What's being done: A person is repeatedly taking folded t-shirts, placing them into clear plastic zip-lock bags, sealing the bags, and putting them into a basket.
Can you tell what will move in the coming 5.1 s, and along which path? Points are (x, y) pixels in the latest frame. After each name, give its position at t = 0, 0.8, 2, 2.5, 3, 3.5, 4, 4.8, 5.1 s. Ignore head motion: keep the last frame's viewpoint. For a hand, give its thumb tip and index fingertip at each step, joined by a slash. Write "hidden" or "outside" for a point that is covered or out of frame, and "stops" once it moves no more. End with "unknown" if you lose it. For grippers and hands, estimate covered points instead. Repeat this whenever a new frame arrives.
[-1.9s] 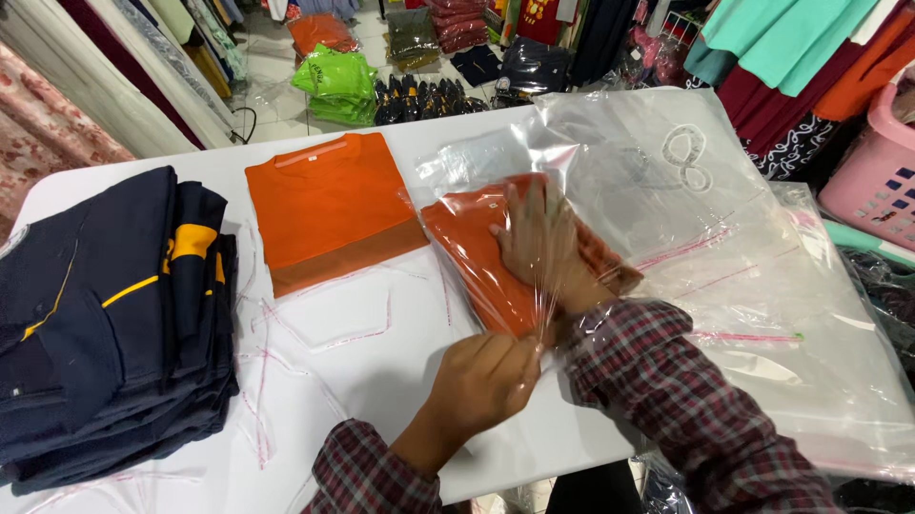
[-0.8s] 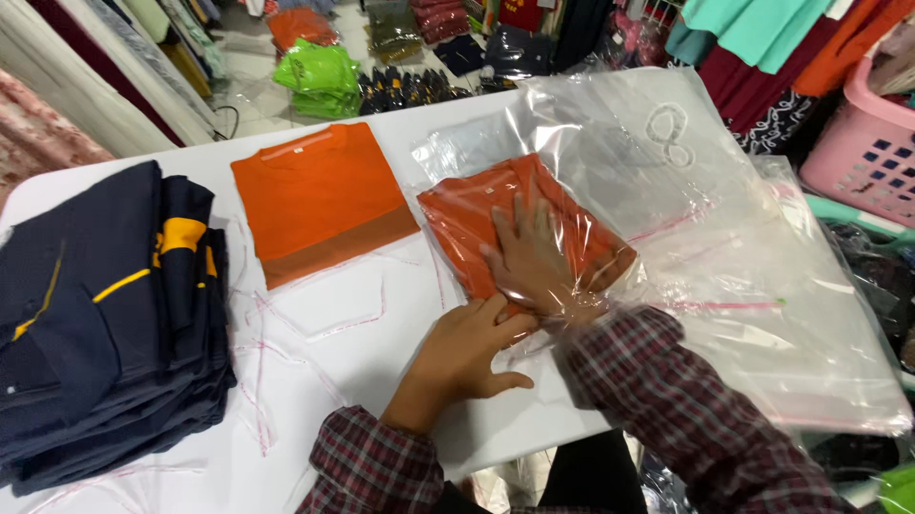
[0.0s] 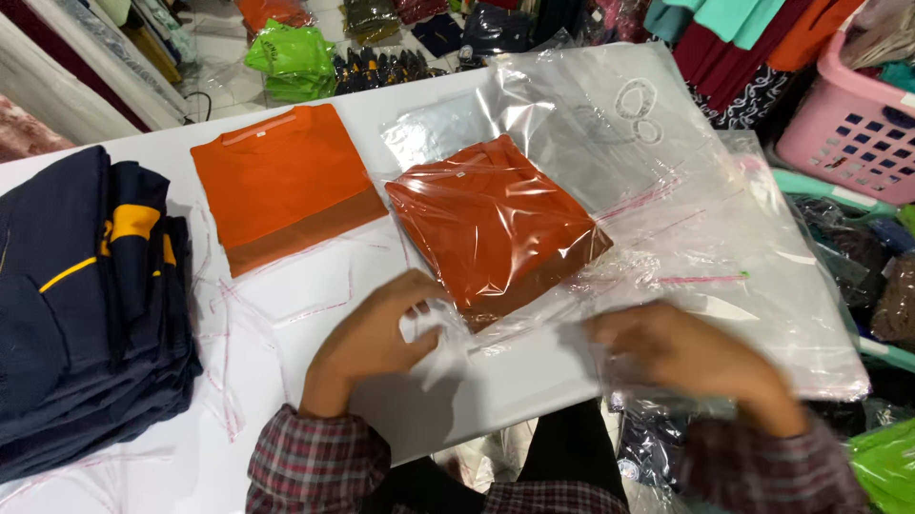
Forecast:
folded orange and brown t-shirt: (493, 231) (480, 244) (437, 352) (438, 341) (445, 344) (449, 339) (448, 343) (445, 337) (446, 335)
clear plastic bag: (503, 248) (484, 238) (435, 333) (435, 320) (441, 327) (445, 324) stops
left hand: (437, 337)/(457, 310) (435, 271)/(436, 267) (327, 264)/(324, 252) (348, 277)/(316, 250) (470, 201)/(471, 197) (467, 196)/(472, 191) (468, 203)/(468, 203) (456, 199)/(458, 195) (476, 202)/(473, 196)
right hand: (611, 370)/(598, 379) (603, 265)/(590, 213) (472, 215)/(476, 215) (476, 212)/(477, 208) (482, 196)/(477, 194) (477, 200)/(471, 196) (474, 202)/(469, 202) (488, 201)/(481, 201) (485, 204)/(480, 202)

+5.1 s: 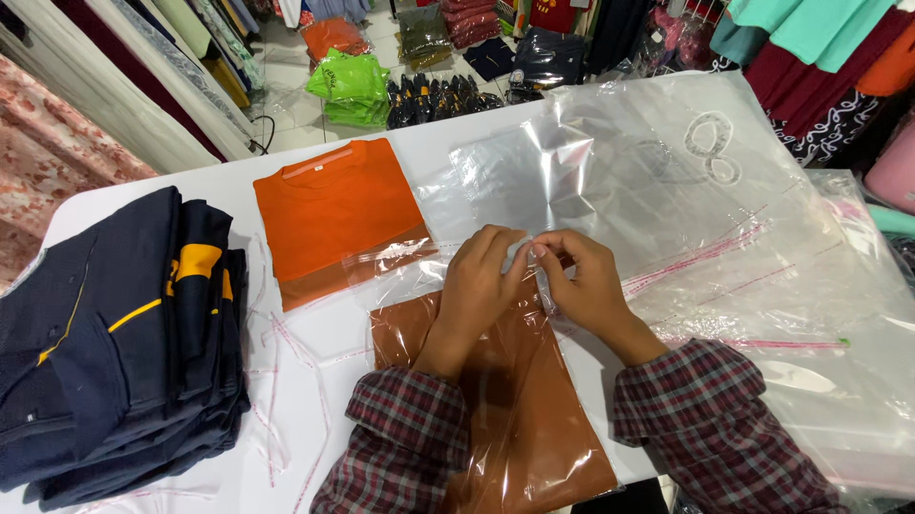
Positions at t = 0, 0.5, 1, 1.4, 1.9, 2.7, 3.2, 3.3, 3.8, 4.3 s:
folded orange and brown t-shirt: (490, 394) (489, 399) (487, 397) (488, 399) (487, 393) (487, 395) (497, 380) (504, 369) (521, 351) (518, 348)
clear plastic bag: (488, 376) (486, 381) (484, 380) (484, 382) (484, 375) (484, 375) (495, 359) (503, 348) (521, 328) (518, 326)
thin adhesive backing strip: hidden hidden hidden (435, 254) (479, 230) (435, 245) (337, 252) (344, 247) (342, 252) hidden
left hand: (527, 252)/(524, 245) (520, 255)/(521, 253) (516, 254)/(518, 251) (507, 250)/(509, 247) (444, 223)/(448, 223) (365, 253)/(362, 244) (245, 274)/(248, 273) (248, 274)/(249, 273) (301, 285)/(295, 277) (445, 244)/(431, 242)
right hand: (536, 253)/(531, 250) (534, 254)/(528, 255) (532, 255)/(525, 259) (533, 253)/(528, 252) (545, 246)/(541, 245) (550, 241)/(546, 238) (578, 225)/(571, 223) (594, 218)/(589, 215) (619, 216)/(614, 207) (613, 225)/(620, 222)

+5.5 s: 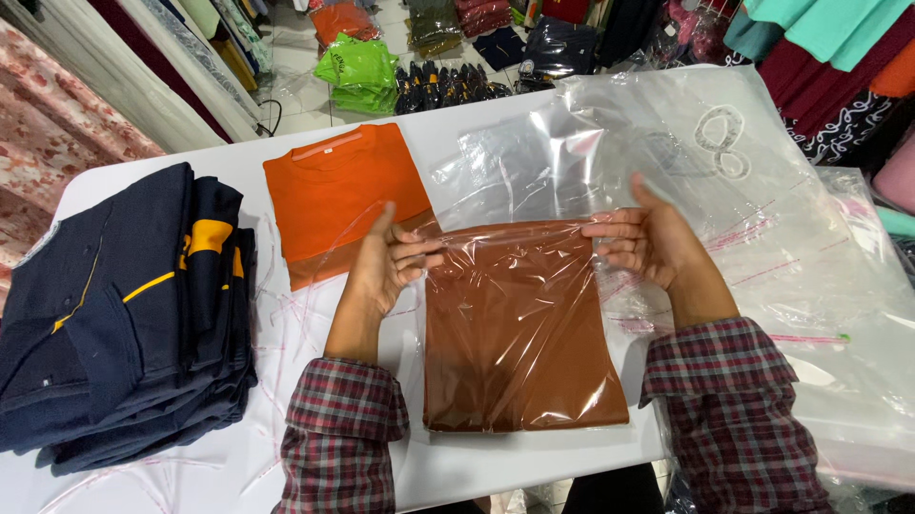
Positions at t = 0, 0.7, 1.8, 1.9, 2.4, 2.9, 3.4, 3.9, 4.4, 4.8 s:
left hand: (395, 215)/(413, 245) (407, 249)/(404, 239) (400, 251)/(401, 236) (400, 250)/(401, 235) (399, 259)/(400, 237) (398, 273)/(399, 246) (405, 286)/(399, 259) (493, 310)/(471, 261) (426, 295)/(395, 288) (435, 296)/(434, 278)
right hand: (638, 184)/(594, 226) (608, 226)/(604, 198) (604, 196)/(579, 196) (582, 219)/(577, 202) (602, 192)/(563, 217) (590, 237)/(579, 211) (583, 248)/(581, 216) (504, 305)/(499, 260) (564, 281)/(592, 281) (549, 302)/(582, 265)

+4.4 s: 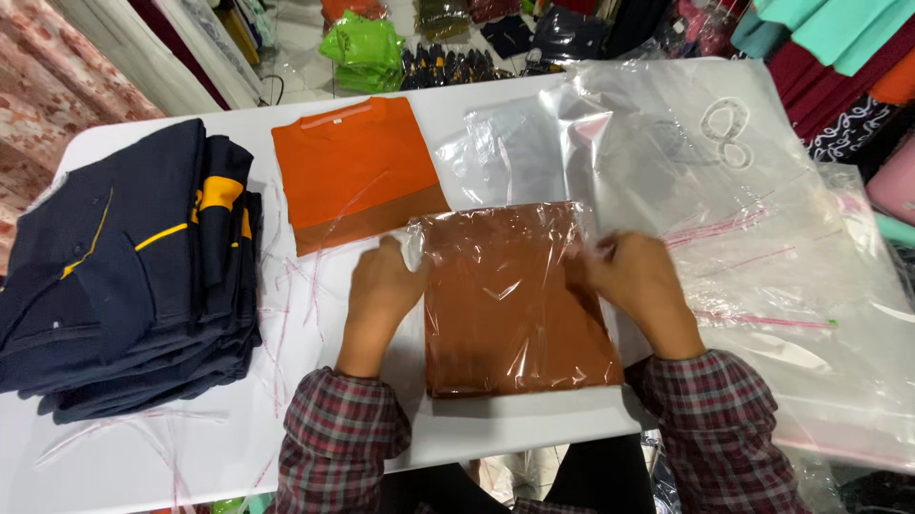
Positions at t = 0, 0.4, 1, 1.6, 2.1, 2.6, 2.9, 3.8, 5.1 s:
folded orange and brown t-shirt: (515, 300) (508, 290) (492, 364) (493, 366) (463, 381) outside outside outside hidden
clear plastic bag: (515, 298) (508, 289) (492, 364) (493, 366) (463, 381) outside outside outside hidden
clear plastic bag: hidden (530, 167) (580, 282) (645, 248) (545, 236) hidden hidden hidden (548, 206)
left hand: (433, 267)/(402, 261) (442, 268)/(441, 251) (387, 409)/(421, 383) (489, 416)/(479, 354) (413, 409)/(396, 351) outside outside outside (464, 318)/(456, 317)
right hand: (570, 259)/(596, 261) (553, 279)/(587, 245) (592, 315)/(591, 299) (682, 295)/(661, 254) (505, 363)/(531, 350) outside/(305, 460) outside outside (588, 316)/(576, 278)

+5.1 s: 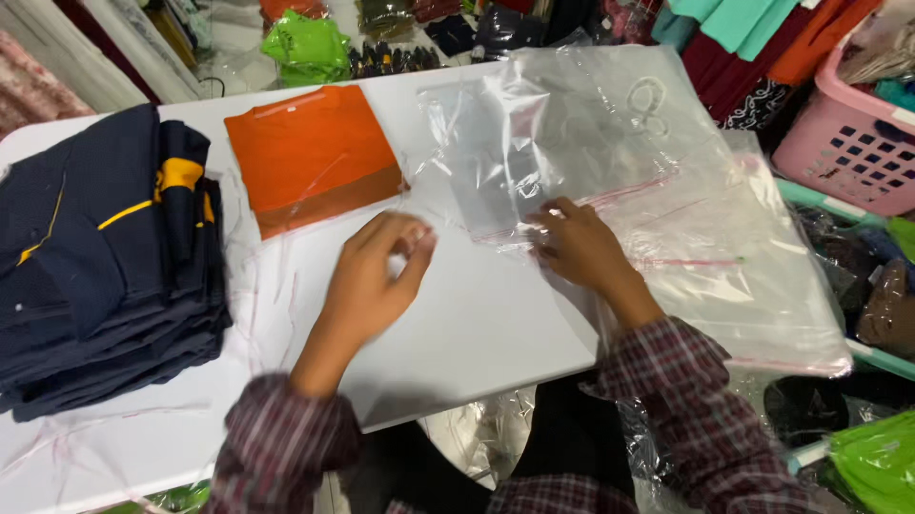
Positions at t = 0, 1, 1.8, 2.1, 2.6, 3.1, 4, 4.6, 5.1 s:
clear plastic bag: (500, 164) (431, 145) (435, 155) (434, 152) (457, 161) (427, 144) (394, 149) (348, 183) (334, 198)
left hand: (434, 245)/(427, 244) (444, 214)/(440, 208) (439, 212)/(437, 207) (374, 197)/(373, 193) (420, 219)/(409, 206) (419, 210)/(367, 204) (408, 198)/(400, 198) (265, 210)/(318, 139) (416, 219)/(292, 149)
right hand: (542, 260)/(529, 227) (446, 218)/(449, 208) (449, 220)/(453, 209) (489, 184)/(486, 172) (459, 210)/(491, 216) (484, 185)/(496, 162) (432, 225)/(416, 223) (416, 275)/(382, 273) (408, 291)/(379, 292)

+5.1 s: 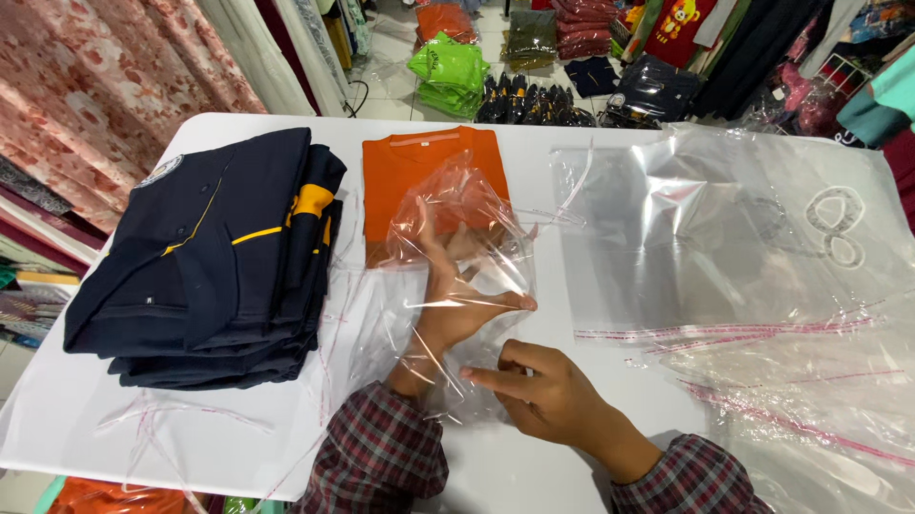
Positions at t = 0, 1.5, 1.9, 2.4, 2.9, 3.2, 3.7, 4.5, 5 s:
folded orange and brown t-shirt: (436, 196) (436, 195) (461, 230) (490, 303) (492, 291) (507, 271) (550, 289) (667, 258) (821, 268)
clear plastic bag: (450, 271) (717, 229) stops
thin adhesive backing strip: hidden hidden hidden (491, 335) (479, 321) (476, 291) (464, 308) (446, 333) (411, 297)
left hand: (531, 314)/(421, 206) (453, 250)/(449, 243) (494, 288)/(484, 287) (433, 272)/(383, 270) (453, 270)/(442, 253) (438, 217)/(440, 212) (466, 275)/(532, 254) (478, 363)/(505, 352) (575, 311)/(590, 277)
right hand: (497, 382)/(468, 380) (648, 290)/(711, 232) (593, 284)/(580, 267) (538, 286)/(540, 290) (550, 249)/(528, 251) (588, 236)/(549, 235) (502, 291)/(513, 258) (677, 236)/(677, 220) (824, 227)/(795, 202)

